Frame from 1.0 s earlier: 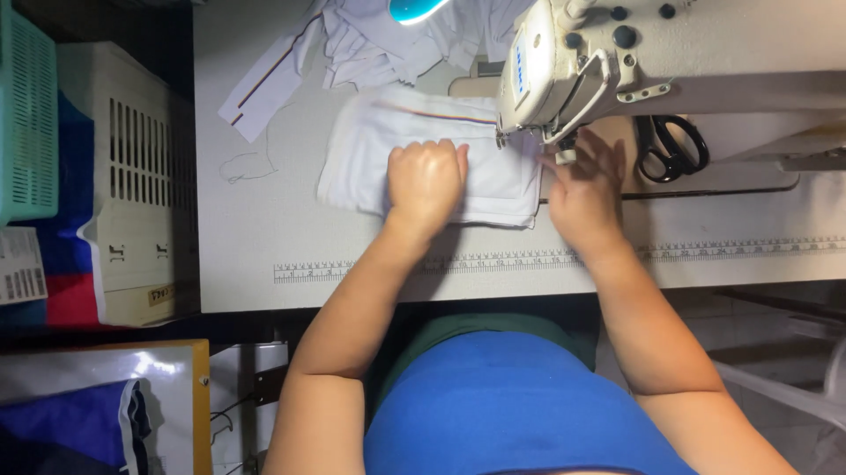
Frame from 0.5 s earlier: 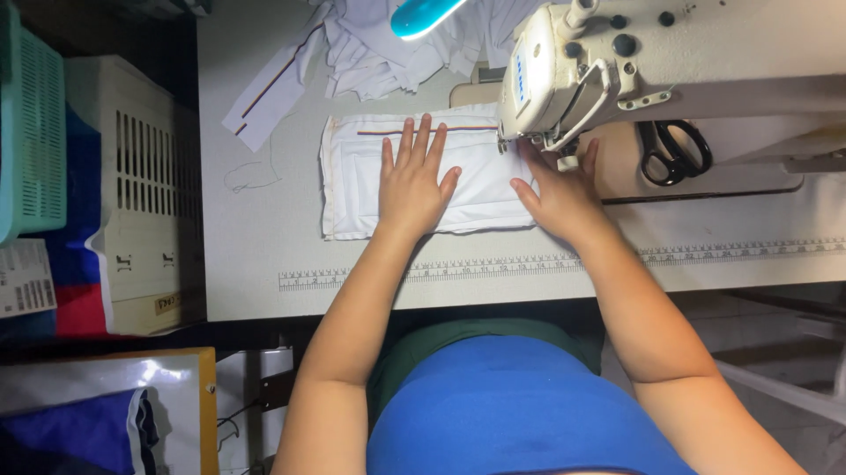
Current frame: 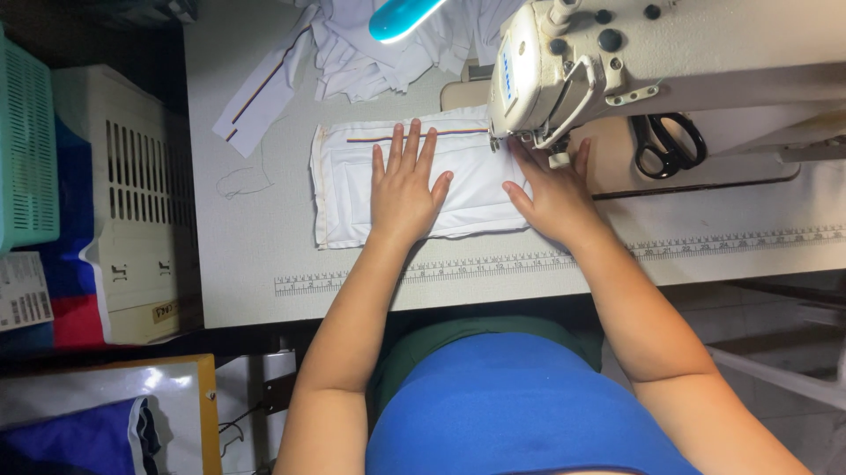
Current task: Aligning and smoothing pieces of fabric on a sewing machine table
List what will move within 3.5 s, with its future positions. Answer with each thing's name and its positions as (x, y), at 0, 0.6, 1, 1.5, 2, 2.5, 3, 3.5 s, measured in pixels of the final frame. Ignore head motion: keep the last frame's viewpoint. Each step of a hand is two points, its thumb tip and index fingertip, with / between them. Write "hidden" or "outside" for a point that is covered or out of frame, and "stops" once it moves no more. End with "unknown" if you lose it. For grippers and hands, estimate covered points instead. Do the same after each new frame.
white fabric panel with a dark stripe: (423, 177) (425, 177) (427, 183) (426, 181) (422, 175) (420, 173) (419, 169) (421, 151)
left hand: (450, 171)/(432, 131) (450, 172)/(432, 131) (450, 175)/(430, 134) (382, 179)/(365, 142) (381, 173)/(365, 134) (381, 173)/(365, 132) (380, 170)/(364, 131) (377, 153)/(360, 114)
right hand: (504, 184)/(508, 139) (506, 184)/(510, 141) (510, 181)/(510, 143) (515, 180)/(513, 143) (513, 179)/(513, 142) (516, 181)/(516, 150) (514, 174)/(514, 146) (516, 156)/(526, 147)

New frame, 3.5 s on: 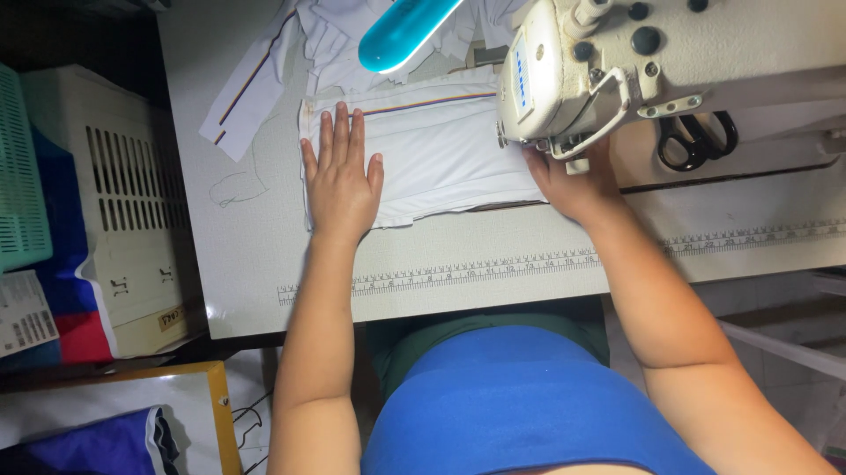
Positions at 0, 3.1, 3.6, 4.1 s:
white fabric panel with a dark stripe: (426, 150) (413, 133) stops
left hand: (378, 155)/(358, 112) (370, 141)/(349, 99) stops

